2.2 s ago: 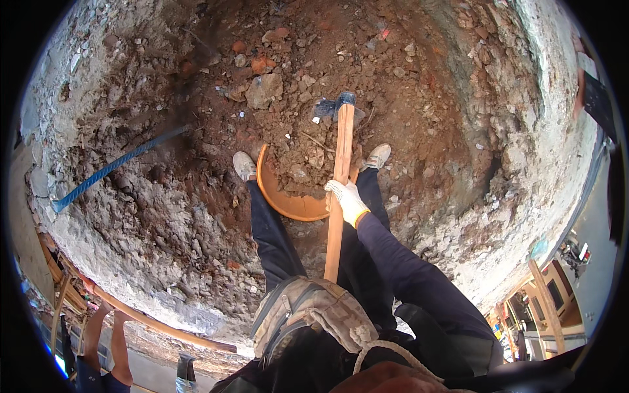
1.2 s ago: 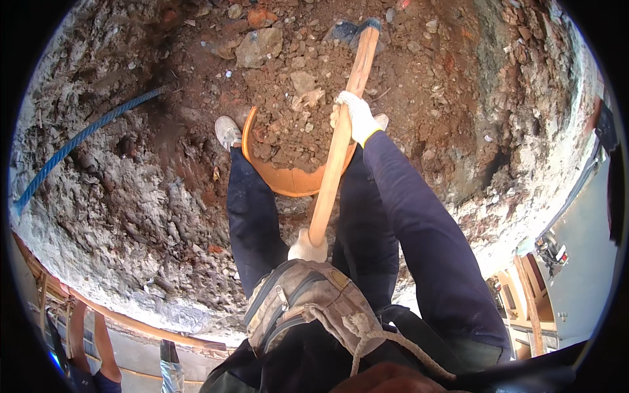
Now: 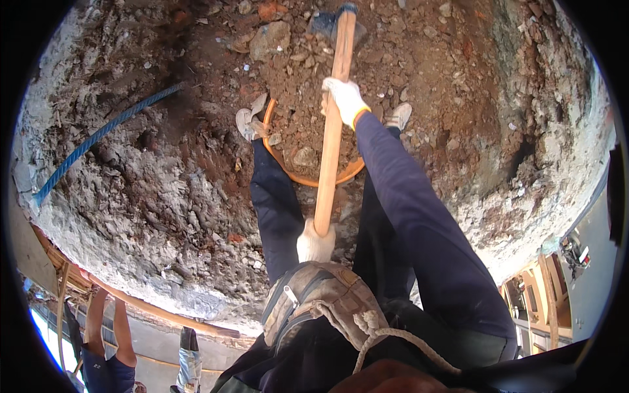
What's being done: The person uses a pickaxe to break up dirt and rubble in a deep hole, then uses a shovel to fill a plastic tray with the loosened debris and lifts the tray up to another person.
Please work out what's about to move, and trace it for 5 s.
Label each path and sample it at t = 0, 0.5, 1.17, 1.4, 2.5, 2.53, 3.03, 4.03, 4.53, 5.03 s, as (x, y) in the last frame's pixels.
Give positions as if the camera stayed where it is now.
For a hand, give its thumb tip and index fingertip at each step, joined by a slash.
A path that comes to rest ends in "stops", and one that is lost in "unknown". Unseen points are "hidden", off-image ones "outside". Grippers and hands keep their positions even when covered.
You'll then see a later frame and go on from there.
wooden-handled hoe: (336, 103) (356, 169) (390, 115) (380, 142) (352, 110) (348, 116) (349, 176) (284, 30) stops
orange plastic scoop tray: (314, 142) (314, 142) (314, 142) (314, 142) (314, 142) (314, 142) (314, 142) (313, 138) (320, 134) (319, 159)
left hand: (330, 227)/(319, 225) (316, 271)/(308, 269) (309, 166)/(306, 154) (299, 214)/(297, 204) (310, 210)/(302, 203) (313, 220)/(305, 213) (272, 300)/(264, 293) (254, 115)/(244, 117) (265, 111)/(260, 111) (257, 148)/(262, 155)
right hand: (327, 78)/(328, 84) (337, 178)/(336, 184) (415, 101)/(407, 104) (395, 122)/(390, 126) (353, 79)/(354, 83) (345, 85)/(347, 89) (328, 175)/(326, 181) (378, 135)/(364, 142) (384, 138)/(373, 143) (387, 168)/(371, 173)

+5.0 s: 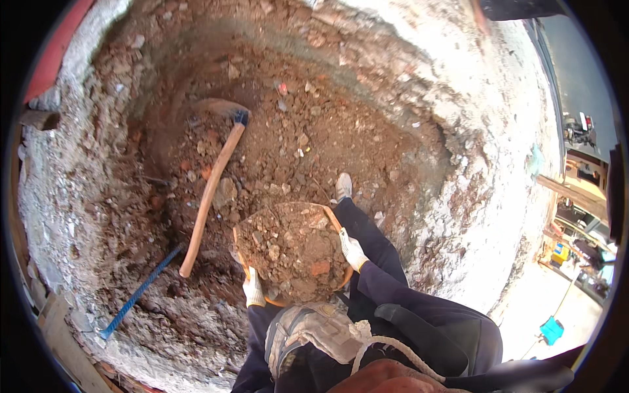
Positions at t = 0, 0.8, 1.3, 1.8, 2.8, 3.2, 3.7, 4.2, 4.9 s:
wooden-handled hoe: (214, 177) (214, 177) (214, 177) (214, 177) (226, 183) (244, 190) (286, 255) (308, 301) (259, 271)
orange plastic scoop tray: (293, 253) (456, 64) outside outside hidden hidden hidden hidden hidden
left hand: (249, 266)/(257, 270) (273, 52)/(238, 102) outside outside (216, 260)/(206, 253) (256, 296)/(246, 291) unknown
right hand: (342, 232)/(338, 241) (484, 40)/(468, 65) unknown

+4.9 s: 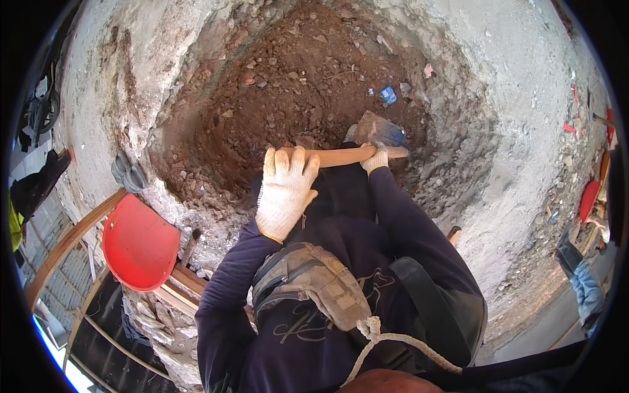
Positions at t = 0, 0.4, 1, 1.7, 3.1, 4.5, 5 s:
wooden-handled hoe: (349, 155) (365, 137) (329, 146) (362, 136) (342, 143) (291, 162) (317, 76)
left hand: (315, 191)/(312, 157) (294, 157)/(292, 146) (261, 172)/(260, 164) (298, 149)/(297, 143) (273, 172)/(272, 168) (208, 203)/(206, 197) (258, 102)/(258, 98)
right hand: (374, 140)/(371, 142) (383, 121)/(387, 127) (331, 129)/(333, 134) (370, 122)/(374, 128) (346, 125)/(346, 129) (272, 153)/(274, 156) (319, 57)/(329, 61)

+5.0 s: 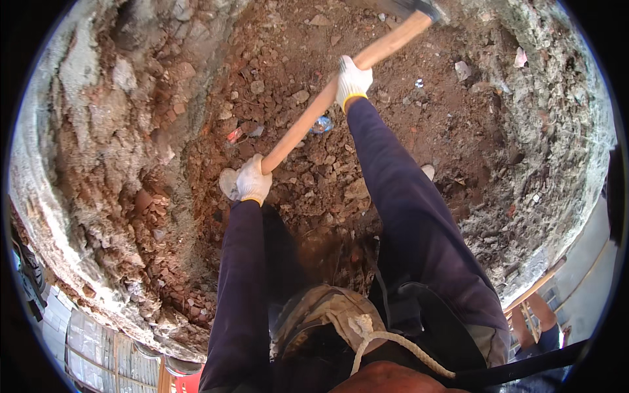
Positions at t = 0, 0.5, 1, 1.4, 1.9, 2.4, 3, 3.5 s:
wooden-handled hoe: (336, 86) (359, 142) (317, 175) (324, 242) (336, 179) (385, 211) (357, 265) (464, 206)
left hand: (268, 169)/(263, 162) (309, 254)/(303, 248) (305, 303)/(296, 296) (300, 355)/(292, 349) (317, 296)/(310, 290) (304, 316)/(297, 311) (293, 358)/(284, 354) (359, 282)/(358, 269)
right hand: (342, 57)/(356, 60) (351, 127)/(351, 132) (302, 170)/(307, 173) (307, 261)/(316, 256) (322, 162)/(326, 165) (375, 203)/(378, 202) (336, 269)/(335, 269) (465, 184)/(464, 186)

